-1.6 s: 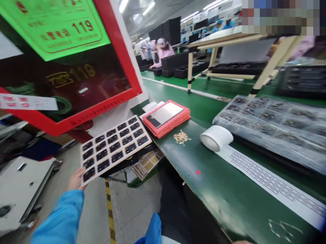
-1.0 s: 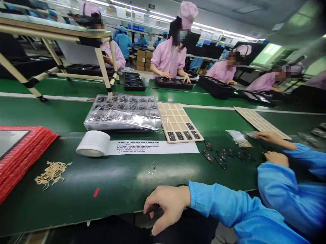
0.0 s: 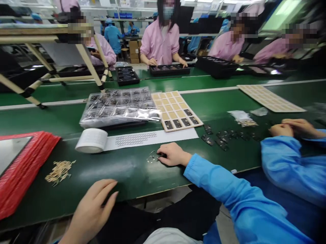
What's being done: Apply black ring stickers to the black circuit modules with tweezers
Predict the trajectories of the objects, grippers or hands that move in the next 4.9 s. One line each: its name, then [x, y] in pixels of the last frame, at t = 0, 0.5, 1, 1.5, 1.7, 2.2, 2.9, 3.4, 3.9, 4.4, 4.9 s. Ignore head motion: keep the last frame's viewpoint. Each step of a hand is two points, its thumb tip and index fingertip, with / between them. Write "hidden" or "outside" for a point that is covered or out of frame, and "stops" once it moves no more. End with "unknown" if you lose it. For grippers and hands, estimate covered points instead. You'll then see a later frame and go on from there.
black tweezers: [162, 155] [179, 164] [181, 161] [176, 156] [175, 155] [173, 154] [178, 157] [174, 156] [176, 154] [182, 154] [173, 162]
thin black flex cable: [152, 158] [152, 158] [152, 158] [152, 158] [152, 158] [157, 161] [162, 159] [165, 158] [163, 154] [158, 146] [162, 152]
left hand: [115, 191]/[121, 180] [152, 161]/[154, 161] [159, 166]/[156, 163] [158, 163]/[157, 159] [154, 158]/[153, 155] [151, 163]/[154, 165] [160, 163]/[156, 160] [164, 163]/[163, 161] [166, 161]/[166, 151] [159, 155]/[160, 147] [158, 160]/[165, 153]
right hand: [154, 161]/[155, 155] [175, 165]/[176, 159] [177, 164]/[178, 160] [172, 158]/[172, 156] [169, 157]/[171, 154] [166, 154]/[168, 152] [171, 156]/[173, 156] [163, 157]/[167, 164] [165, 154]/[165, 162] [169, 153]/[170, 162] [165, 159]/[164, 164]

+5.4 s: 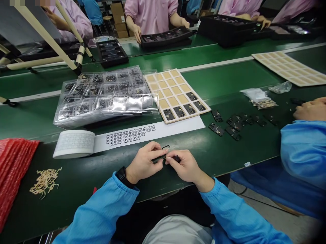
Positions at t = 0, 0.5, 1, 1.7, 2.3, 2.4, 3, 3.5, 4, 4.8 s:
black tweezers: [176, 159] [177, 156] [177, 152] [177, 152] [178, 153] [178, 153] [179, 154] [178, 151] [179, 151] [113, 165]
thin black flex cable: [165, 152] [165, 156] [167, 152] [166, 152] [166, 152] [166, 152] [166, 151] [168, 152] [166, 153] outside
tan backing strip: hidden hidden hidden hidden hidden hidden hidden hidden [167, 158] [102, 173]
left hand: [160, 157]/[170, 151] [162, 159]/[171, 154] [161, 156]/[170, 153] [162, 156]/[168, 154] [161, 155]/[168, 154] [162, 156]/[169, 155] [161, 156]/[169, 153] [162, 157]/[171, 154] [163, 158]/[171, 155] [87, 238]/[91, 215]
right hand: [167, 157]/[167, 164] [166, 157]/[165, 165] [164, 156]/[166, 164] [165, 156]/[167, 164] [165, 155]/[167, 165] [164, 155]/[167, 165] [166, 157]/[167, 162] [166, 158]/[170, 164] [170, 159]/[171, 162] [88, 179]/[106, 179]

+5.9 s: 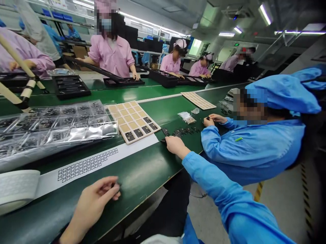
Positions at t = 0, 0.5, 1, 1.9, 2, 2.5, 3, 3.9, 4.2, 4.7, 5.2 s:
black tweezers: [163, 141] [165, 150] [159, 152] [163, 149] [164, 149] [164, 150] [164, 150] [165, 150] [165, 151] [165, 154] [166, 155]
thin black flex cable: [117, 185] [133, 168] [136, 162] [147, 148] [149, 147] [149, 150] [148, 150] hidden hidden hidden hidden
black circuit module: [161, 149] [156, 155] [148, 154] [152, 149] stops
left hand: [120, 186]/[120, 178] [135, 169]/[135, 162] [138, 162]/[138, 158] [151, 148]/[149, 150] [152, 148]/[149, 151] [152, 150]/[149, 154] [152, 150]/[150, 154] [152, 151]/[152, 148] [153, 150]/[151, 149] [153, 151]/[150, 149] [153, 154]/[150, 150]
right hand: [164, 145]/[166, 141] [157, 156]/[157, 156] [148, 155]/[148, 159] [153, 151]/[152, 152] [154, 153]/[152, 151] [154, 155]/[152, 151] stops

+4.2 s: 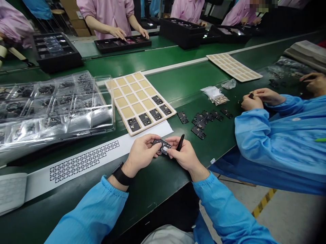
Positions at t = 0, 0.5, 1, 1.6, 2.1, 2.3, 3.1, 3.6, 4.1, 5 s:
black tweezers: [180, 143] [180, 147] [180, 149] [180, 150] [182, 149] [182, 148] [182, 149] [181, 149] [183, 145] [202, 152]
black circuit module: [162, 146] [161, 146] [162, 145] [162, 145] [161, 145] [161, 145] [160, 143] [160, 143] [161, 147] [169, 148]
right hand: [165, 150]/[164, 141] [164, 151]/[163, 144] [164, 150]/[164, 143] [164, 150]/[164, 143] [166, 152]/[166, 142] [165, 151]/[165, 143] [166, 149]/[166, 146] [166, 149]/[167, 150] [168, 144]/[168, 145] [186, 148]/[186, 149]

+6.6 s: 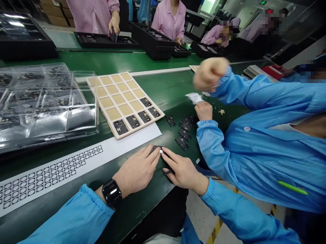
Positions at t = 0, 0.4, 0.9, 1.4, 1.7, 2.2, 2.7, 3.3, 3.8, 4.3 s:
black tweezers: [169, 172] [172, 167] [170, 157] [166, 153] [165, 151] [148, 160] [127, 158] [129, 163] stops
black circuit module: [158, 150] [158, 150] [158, 151] [157, 149] [158, 150] [123, 180] [93, 189] [95, 204] [96, 199] [99, 200]
left hand: [156, 169]/[161, 154] [154, 163]/[158, 149] [128, 182]/[132, 170] [122, 182]/[126, 173] [124, 182]/[127, 173] [124, 175]/[124, 159] [104, 175]/[107, 161] [110, 183]/[111, 174] [108, 191]/[111, 175] [111, 196]/[115, 172]
right hand: [166, 169]/[160, 154] [169, 165]/[164, 150] [167, 157]/[163, 145] [164, 154]/[162, 145] [164, 151]/[162, 144] [131, 174]/[135, 171] [117, 180]/[114, 174] [114, 184]/[118, 178] [116, 177]/[123, 172] [112, 179]/[120, 174]

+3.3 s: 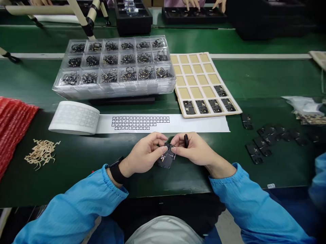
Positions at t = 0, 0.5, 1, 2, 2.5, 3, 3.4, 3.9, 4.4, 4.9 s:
black tweezers: [186, 141] [190, 139] [189, 140] [188, 144] [189, 141] [190, 141] [182, 142] [185, 119] [175, 121] [176, 122]
black circuit module: [166, 156] [168, 153] [170, 155] [167, 145] [165, 143] [166, 145] [166, 151] [167, 156] stops
left hand: [168, 148]/[168, 142] [166, 153]/[169, 142] [167, 157]/[172, 142] [168, 151]/[168, 130] [165, 148]/[163, 131] [162, 147]/[163, 131] [162, 156]/[169, 144] [151, 133]/[155, 127] [152, 138]/[160, 128] [150, 140]/[160, 129]
right hand: [170, 151]/[171, 148] [173, 146]/[177, 146] [171, 146]/[175, 146] [170, 152]/[171, 152] [173, 146]/[170, 145] [174, 146]/[171, 146] [175, 144]/[174, 143] [172, 119]/[171, 119] [165, 124]/[165, 123] [165, 125]/[164, 123]

